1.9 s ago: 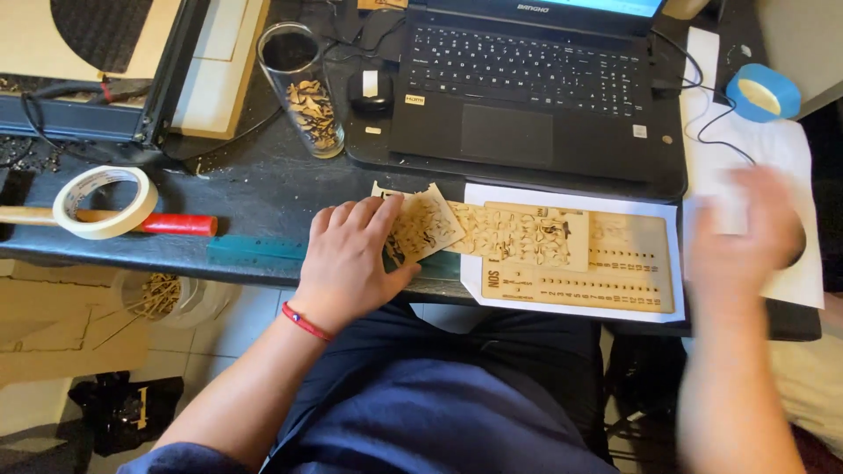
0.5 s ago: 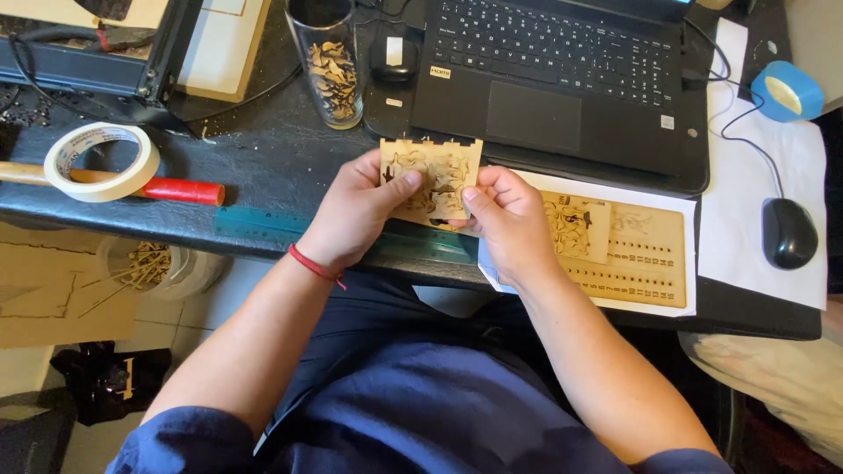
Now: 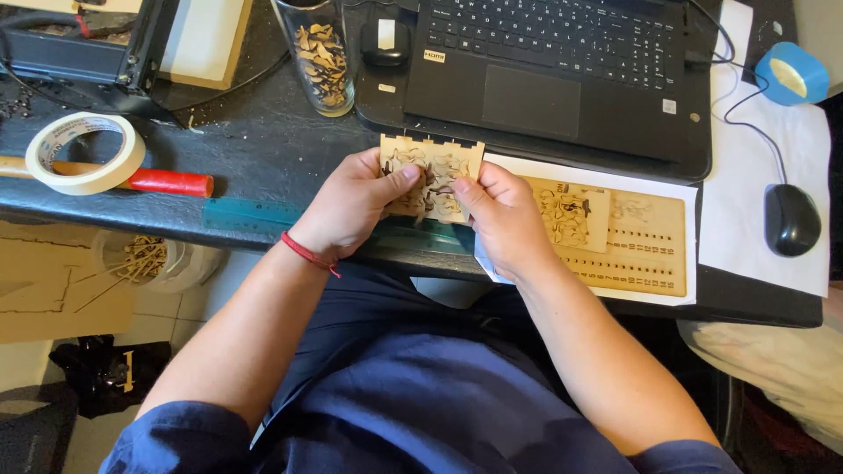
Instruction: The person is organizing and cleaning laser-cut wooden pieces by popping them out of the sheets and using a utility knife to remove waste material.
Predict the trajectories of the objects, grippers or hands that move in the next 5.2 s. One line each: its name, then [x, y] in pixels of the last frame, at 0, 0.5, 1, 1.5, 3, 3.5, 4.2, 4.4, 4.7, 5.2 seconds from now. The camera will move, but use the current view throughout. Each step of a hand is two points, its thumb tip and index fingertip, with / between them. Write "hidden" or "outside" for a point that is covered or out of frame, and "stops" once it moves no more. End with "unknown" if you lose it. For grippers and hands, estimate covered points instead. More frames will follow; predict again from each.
small square laser-cut wooden panel: [431, 178] [410, 143] [393, 152] [403, 170] [402, 167] [401, 168] [407, 170] [409, 171] [415, 176] [417, 177]
left hand: [428, 166]/[438, 157] [402, 140]/[407, 132] [380, 146]/[383, 136] [396, 159]/[397, 150] [392, 157]/[394, 149] [391, 160]/[393, 149] [398, 159]/[397, 154] [401, 161]/[401, 154] [406, 171]/[404, 162] [405, 170]/[404, 162]
right hand: [456, 179]/[445, 182] [428, 235]/[416, 218] [436, 220]/[430, 214] [449, 157]/[438, 131] [423, 210]/[426, 150] [419, 205]/[424, 163] [415, 196]/[424, 160] [415, 196]/[424, 158] [428, 178]/[426, 154] [439, 181]/[429, 159]

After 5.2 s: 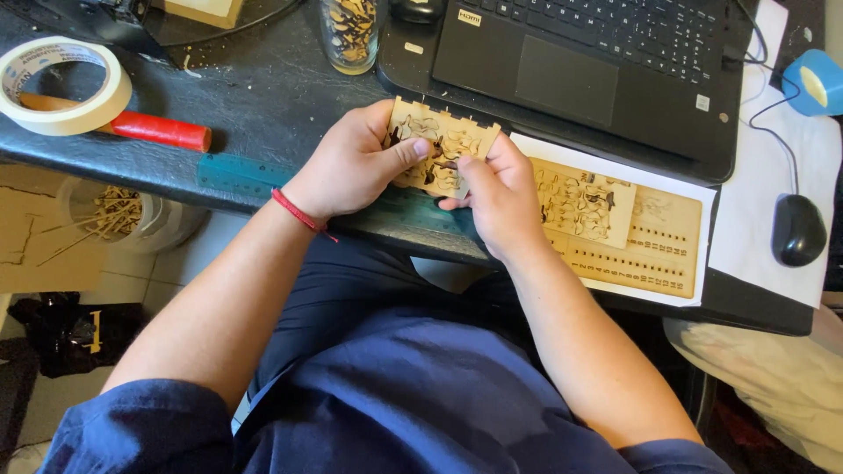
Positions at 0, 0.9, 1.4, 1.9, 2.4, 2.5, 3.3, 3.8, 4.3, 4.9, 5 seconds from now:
left hand: [431, 140]/[428, 132] [430, 147]/[428, 140] [426, 141]/[424, 140] [433, 147]/[440, 136] [429, 151]/[427, 139] [428, 152]/[425, 140] [432, 154]/[430, 143] [433, 137]/[433, 142] [425, 144]/[412, 158] stops
right hand: [465, 157]/[455, 131] [455, 148]/[453, 130] [468, 150]/[461, 133] [478, 148]/[471, 126] [462, 150]/[459, 136] [464, 151]/[460, 137] [476, 148]/[464, 126] [491, 142]/[475, 127] [488, 156]/[473, 136] stops

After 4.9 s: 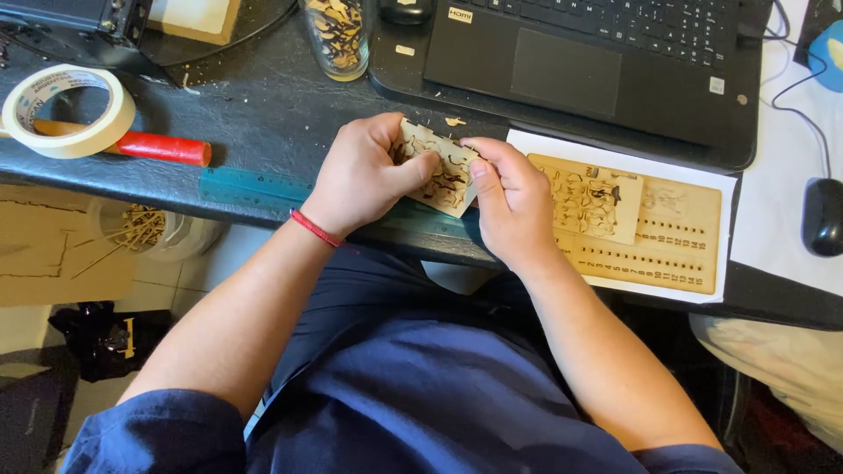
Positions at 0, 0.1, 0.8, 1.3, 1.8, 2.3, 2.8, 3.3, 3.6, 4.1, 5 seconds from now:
left hand: [433, 152]/[403, 165] [430, 151]/[401, 165] [423, 153]/[423, 156] [417, 147]/[413, 165] [419, 146]/[408, 168] [412, 147]/[408, 171] [419, 149]/[419, 171] [420, 151]/[413, 177] [413, 155]/[424, 166] [404, 148]/[413, 157] [428, 166]/[437, 135]
right hand: [483, 161]/[464, 140] [484, 159]/[467, 139] [484, 161]/[467, 142] [482, 163]/[465, 144] [481, 163]/[466, 144] [483, 163]/[468, 146] [484, 163]/[468, 143] [484, 167]/[466, 145] [490, 158]/[472, 141] [492, 156]/[473, 139] [507, 150]/[489, 133]

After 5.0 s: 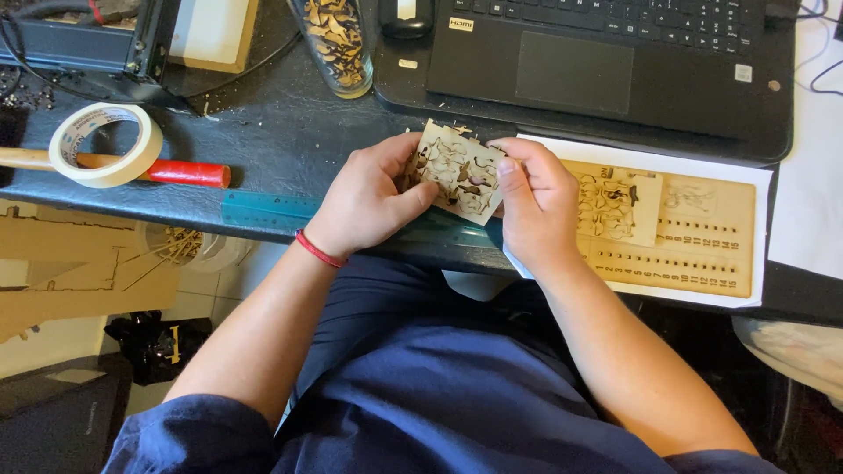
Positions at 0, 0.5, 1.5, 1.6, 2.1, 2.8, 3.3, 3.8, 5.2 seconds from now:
left hand: [432, 178]/[440, 147] [433, 181]/[428, 165] [444, 172]/[429, 178] [442, 173]/[430, 178] [430, 173]/[438, 170] [426, 172]/[414, 191] [431, 175]/[408, 195] [440, 174]/[404, 194] [425, 167]/[423, 177]

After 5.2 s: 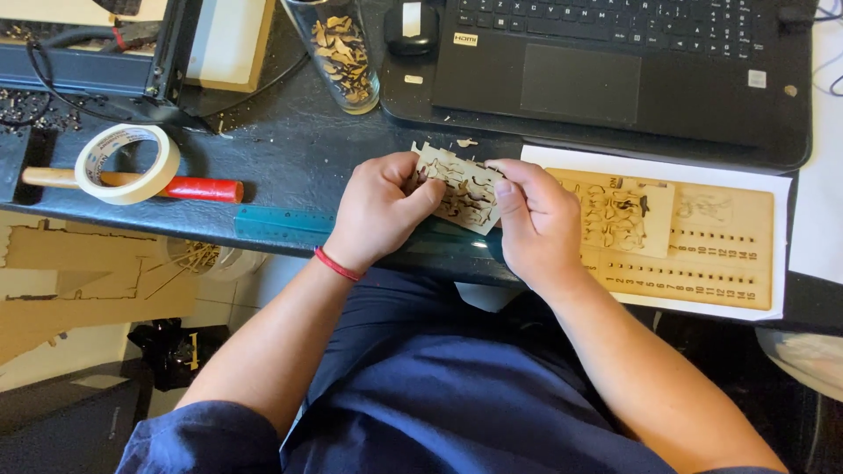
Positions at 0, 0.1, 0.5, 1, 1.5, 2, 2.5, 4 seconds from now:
small square laser-cut wooden panel: [457, 188] [457, 189] [462, 184] [463, 184] [462, 184] [467, 178] [465, 168] [424, 169]
left hand: [431, 181]/[429, 190] [430, 181]/[429, 189] [428, 177]/[447, 171] [422, 192]/[436, 183] [428, 193]/[438, 178] [433, 189]/[447, 166] [442, 185]/[445, 137] [377, 156]/[380, 130]
right hand: [509, 173]/[490, 158] [509, 175]/[488, 159] [519, 169]/[498, 153] [521, 167]/[499, 153] [522, 168]/[500, 155] [522, 166]/[508, 144] [489, 192]/[514, 121] [457, 204]/[459, 183]

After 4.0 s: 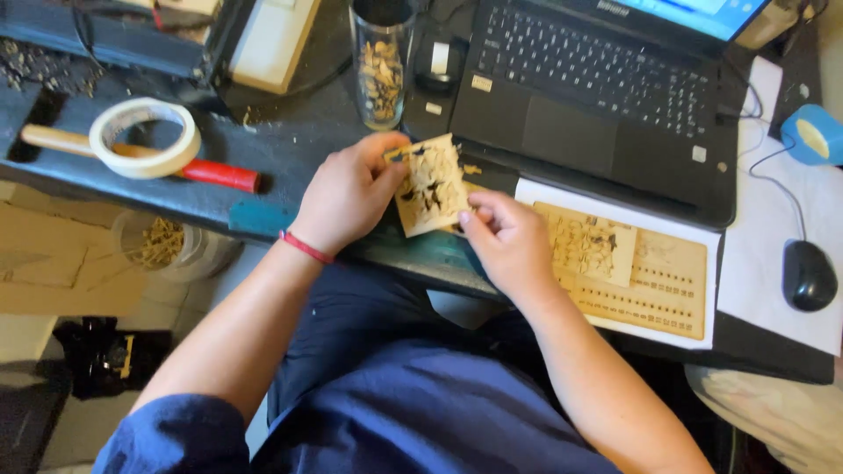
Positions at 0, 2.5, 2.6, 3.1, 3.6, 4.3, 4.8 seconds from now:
small square laser-cut wooden panel: [431, 186] [424, 201] stops
yellow utility knife: hidden [560, 108] [469, 136] [418, 163] [458, 183] [479, 155] [462, 149]
left hand: [398, 166]/[402, 145] [399, 232]/[399, 157] [401, 236]/[396, 158] [408, 241]/[391, 163] [409, 241]/[390, 163] [410, 243]/[387, 169] [410, 244]/[386, 174]
right hand: [463, 218]/[466, 200] [616, 63]/[595, 36] [490, 101]/[467, 86] [435, 132]/[406, 116] [474, 152]/[449, 143] [503, 125]/[477, 105] [481, 119]/[452, 102]

